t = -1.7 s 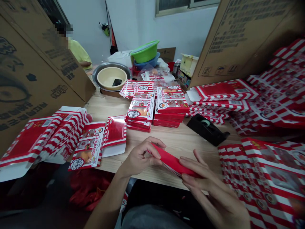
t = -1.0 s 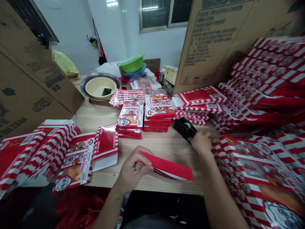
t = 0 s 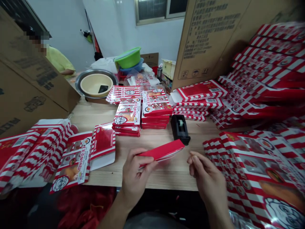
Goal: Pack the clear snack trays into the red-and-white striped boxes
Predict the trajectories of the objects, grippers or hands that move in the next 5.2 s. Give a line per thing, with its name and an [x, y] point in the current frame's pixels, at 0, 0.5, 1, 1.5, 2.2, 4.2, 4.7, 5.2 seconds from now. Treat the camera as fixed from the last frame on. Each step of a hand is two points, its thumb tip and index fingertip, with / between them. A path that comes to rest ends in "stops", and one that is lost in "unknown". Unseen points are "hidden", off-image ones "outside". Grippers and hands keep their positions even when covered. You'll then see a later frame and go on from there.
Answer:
red-and-white striped snack box: [161, 153] [163, 154] [79, 179] [69, 163] [96, 130] [100, 128] stops
red-and-white striped snack box: [103, 145] [103, 145] [103, 145] [106, 153] [108, 159] [162, 173] [146, 172] [153, 210]
left hand: [151, 160]/[151, 160] [153, 166]/[164, 155] [65, 196]/[64, 178] [62, 189]/[63, 184] [93, 144]/[95, 138] [160, 183]/[169, 170] [135, 155]/[131, 145] [137, 165]/[136, 148]
right hand: [192, 156]/[189, 152] [165, 155]/[186, 139] [142, 155]/[140, 147] [124, 156]/[115, 148] [127, 162]/[120, 151] unknown

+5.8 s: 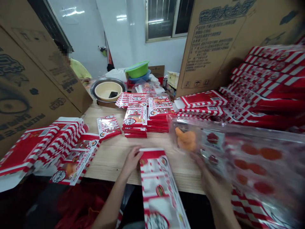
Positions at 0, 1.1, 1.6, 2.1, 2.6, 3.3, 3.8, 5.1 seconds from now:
red-and-white striped snack box: [161, 190] [178, 198] [169, 194] [159, 190] [145, 179] [178, 145] [165, 140] [169, 135]
red-and-white striped snack box: [76, 160] [76, 160] [76, 160] [76, 160] [92, 169] [161, 148] [167, 120] [167, 120]
clear plastic snack tray: hidden [179, 147] [168, 195] [160, 195] [147, 180] hidden hidden hidden
left hand: [144, 150]/[142, 147] [163, 172]/[156, 173] [153, 162]/[148, 169] [133, 155]/[131, 158] [103, 174]/[103, 165] [157, 171]/[150, 152] [155, 143]/[146, 131] [157, 142]/[161, 140]

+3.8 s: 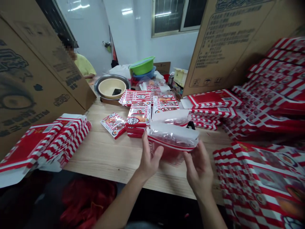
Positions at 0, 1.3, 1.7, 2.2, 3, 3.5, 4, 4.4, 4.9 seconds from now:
red-and-white striped snack box: [172, 145] [176, 147] [177, 146] [177, 146] [177, 145] [176, 143] [170, 147] [95, 155] [97, 148]
red-and-white striped snack box: [171, 118] [171, 118] [171, 118] [171, 118] [171, 118] [171, 118] [171, 118] [170, 130] [171, 146]
left hand: [159, 146]/[150, 132] [163, 146]/[166, 143] [163, 151]/[166, 148] [162, 149]/[166, 148] [165, 146]/[165, 143] [170, 149]/[170, 148] [159, 148]/[169, 136] [90, 166]/[93, 158] [153, 132]/[156, 123]
right hand: [184, 154]/[194, 140] [186, 147]/[185, 145] [189, 153]/[185, 145] [189, 159]/[184, 156] [193, 146]/[193, 151] [193, 155]/[190, 162] [175, 150]/[180, 156] [181, 132]/[191, 122] [188, 154]/[187, 142]

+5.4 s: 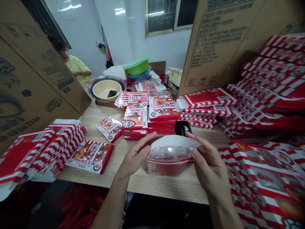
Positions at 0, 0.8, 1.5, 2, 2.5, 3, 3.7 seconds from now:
red-and-white striped snack box: [172, 156] [176, 166] [176, 168] [176, 174] [176, 163] [174, 153] [135, 169]
left hand: [150, 148]/[157, 136] [157, 166]/[168, 166] [160, 172]/[163, 174] [159, 172]/[160, 171] [163, 165]/[162, 161] [164, 159]/[166, 158] [125, 166]/[134, 150]
right hand: [192, 150]/[197, 136] [185, 168]/[183, 167] [186, 196]/[182, 181] [207, 147]/[198, 144] unknown

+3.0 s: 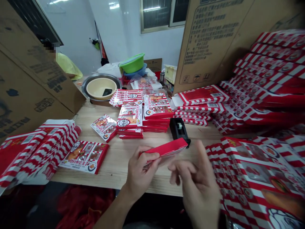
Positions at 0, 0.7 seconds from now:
red-and-white striped snack box: [164, 151] [131, 166]
left hand: [158, 157]/[159, 156] [117, 165]/[126, 149]
right hand: [181, 161]/[195, 142] [171, 156]/[170, 152]

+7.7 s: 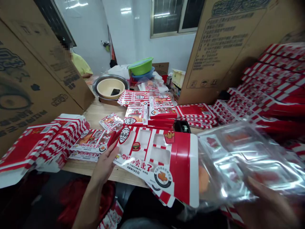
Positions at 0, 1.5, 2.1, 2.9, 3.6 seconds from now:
red-and-white striped snack box: [157, 159] hidden [169, 197] [177, 210] [188, 213]
red-and-white striped snack box: [161, 193] hidden [163, 159] stops
clear plastic snack tray: [243, 164] [191, 143] [174, 135] [214, 141] [202, 158]
right hand: [247, 171]/[237, 161] [189, 154]/[190, 153] [178, 148]/[177, 148] [206, 152]/[199, 153] [229, 136]/[241, 124]

